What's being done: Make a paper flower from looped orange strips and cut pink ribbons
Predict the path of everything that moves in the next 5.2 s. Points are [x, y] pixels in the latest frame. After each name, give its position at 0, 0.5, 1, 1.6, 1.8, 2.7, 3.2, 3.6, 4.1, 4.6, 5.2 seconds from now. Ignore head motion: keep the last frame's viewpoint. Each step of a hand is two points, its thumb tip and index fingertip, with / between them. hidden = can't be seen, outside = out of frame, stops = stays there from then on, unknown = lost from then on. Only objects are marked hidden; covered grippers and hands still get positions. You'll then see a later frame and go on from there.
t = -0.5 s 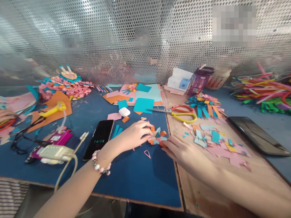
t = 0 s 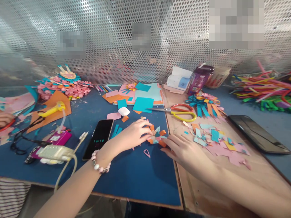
left hand: [151, 135]/[153, 136] [151, 135]/[153, 137] [151, 135]/[153, 136] [151, 135]/[153, 137] [151, 135]/[153, 137] [150, 135]/[152, 137] [137, 120]/[142, 117] [145, 128]/[151, 125] [146, 129]/[151, 126] [122, 115]/[125, 114] [130, 118]/[130, 119]
right hand: [165, 147]/[164, 143] [165, 148]/[169, 146] [164, 148]/[170, 147] [164, 146]/[171, 147] [165, 146]/[170, 147] [165, 147]/[171, 148] [165, 145]/[171, 146] [160, 149]/[155, 142] [159, 149]/[153, 142] [162, 139]/[157, 138] [160, 128]/[157, 130]

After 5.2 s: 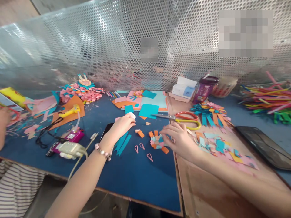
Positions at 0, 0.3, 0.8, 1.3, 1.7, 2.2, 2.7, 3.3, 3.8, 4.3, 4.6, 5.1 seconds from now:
orange paper loop: [140, 133] [140, 133] [143, 135] [144, 138] [146, 139] [148, 140] stops
left hand: [136, 123]/[136, 124] [134, 125]/[136, 124] [149, 133]/[148, 133] [142, 135]/[145, 132] [144, 138]/[145, 138] [146, 141]/[146, 140] [146, 142]/[147, 140] [146, 143]/[148, 140] [147, 142]/[148, 141] [147, 143]/[148, 141] [149, 136]/[151, 130] [148, 136]/[152, 131]
right hand: [164, 134]/[160, 136] [168, 126]/[164, 126] [173, 124]/[168, 124] [172, 126]/[167, 126] [171, 127]/[167, 126] [171, 128]/[167, 126] [171, 128]/[166, 127] [169, 140]/[162, 139] [165, 150]/[157, 151] [164, 148]/[157, 150] stops

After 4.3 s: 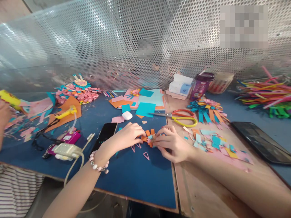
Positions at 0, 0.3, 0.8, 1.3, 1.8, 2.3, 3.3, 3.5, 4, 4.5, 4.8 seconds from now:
orange paper loop: [137, 133] [137, 133] [137, 133] [138, 134] [138, 134] [136, 133] [144, 144] stops
left hand: [143, 142]/[145, 140] [145, 134]/[147, 129] [145, 135]/[149, 130] [143, 142]/[143, 137] [142, 141]/[143, 133] [136, 134]/[137, 133] [145, 150]/[144, 145] [146, 149]/[145, 145] [135, 133]/[134, 129] stops
right hand: [160, 147]/[152, 148] [160, 146]/[153, 147] [160, 146]/[152, 147] [160, 146]/[153, 146] [161, 146]/[153, 147] [160, 146]/[153, 147] [160, 146]/[153, 148] [160, 146]/[153, 147] [160, 146]/[152, 148] [148, 124]/[144, 123] [143, 118]/[142, 120]

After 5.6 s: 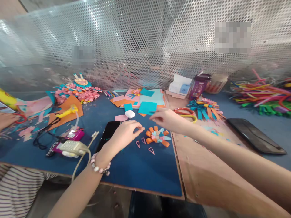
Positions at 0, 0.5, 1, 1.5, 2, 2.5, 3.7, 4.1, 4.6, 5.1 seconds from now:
small peach paper loop: [151, 119] [166, 150] [164, 150] [161, 145] [161, 143] [161, 143] hidden hidden [162, 144] [162, 144]
pink teardrop ribbon loop: [151, 151] [151, 151] [151, 151] [151, 151] [151, 151] [151, 151] [151, 150] [149, 156] [146, 166] [148, 164]
left hand: [143, 130]/[143, 130] [154, 147]/[153, 147] [154, 147]/[153, 147] [154, 146]/[152, 146] [154, 147]/[152, 146] [153, 145]/[153, 144] [143, 127]/[143, 128] [141, 126]/[143, 127] [141, 163]/[148, 160] [147, 166]/[146, 162]
right hand: [156, 119]/[150, 120] [170, 152]/[166, 151] [169, 154]/[167, 155] [166, 148]/[165, 149] [165, 146]/[164, 148] [166, 146]/[164, 147] [154, 153]/[155, 154] [152, 153]/[155, 156] [148, 188]/[144, 191] [148, 162]/[149, 167]

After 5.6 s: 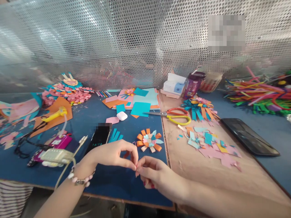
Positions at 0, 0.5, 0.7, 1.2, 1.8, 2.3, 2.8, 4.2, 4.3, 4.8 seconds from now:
pink teardrop ribbon loop: [136, 169] [136, 167] [137, 165] [139, 165] [138, 162] [135, 139] [146, 136] [143, 130] [144, 130] [136, 128]
left hand: [137, 170]/[135, 167] [135, 164]/[134, 164] [135, 164]/[133, 164] [137, 163]/[135, 162] [137, 160]/[136, 160] [134, 139]/[132, 140] [147, 135]/[144, 136] [143, 129]/[140, 130] [144, 129]/[140, 130] [135, 127]/[132, 128]
right hand: [136, 169]/[140, 171] [133, 176]/[138, 174] [134, 170]/[139, 174] [136, 168]/[138, 180] [138, 166]/[137, 177] [158, 137]/[157, 135] [162, 134]/[160, 133] [168, 127]/[164, 127] stops

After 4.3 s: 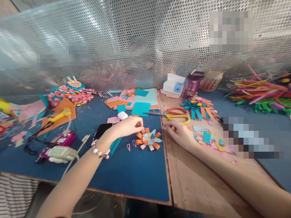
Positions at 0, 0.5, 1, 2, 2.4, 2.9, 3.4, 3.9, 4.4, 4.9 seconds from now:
pink teardrop ribbon loop: [143, 129] [136, 127] [130, 141] [126, 142] [128, 138] [126, 151] [129, 153] [134, 137] [135, 143] [136, 147]
left hand: [143, 128]/[140, 129] [135, 126]/[132, 127] [127, 137]/[125, 139] [124, 140]/[122, 141] [125, 136]/[123, 137] [126, 150]/[124, 149] [126, 150]/[125, 150] [134, 137]/[134, 132] [134, 143]/[135, 141] [135, 144]/[133, 148]
right hand: [167, 126]/[163, 126] [167, 127]/[163, 127] [166, 127]/[163, 127] [166, 127]/[163, 128] [166, 127]/[163, 128] [166, 127]/[164, 129] [167, 125]/[162, 123] [132, 139]/[136, 146] [135, 143]/[139, 155] [136, 148]/[138, 157]

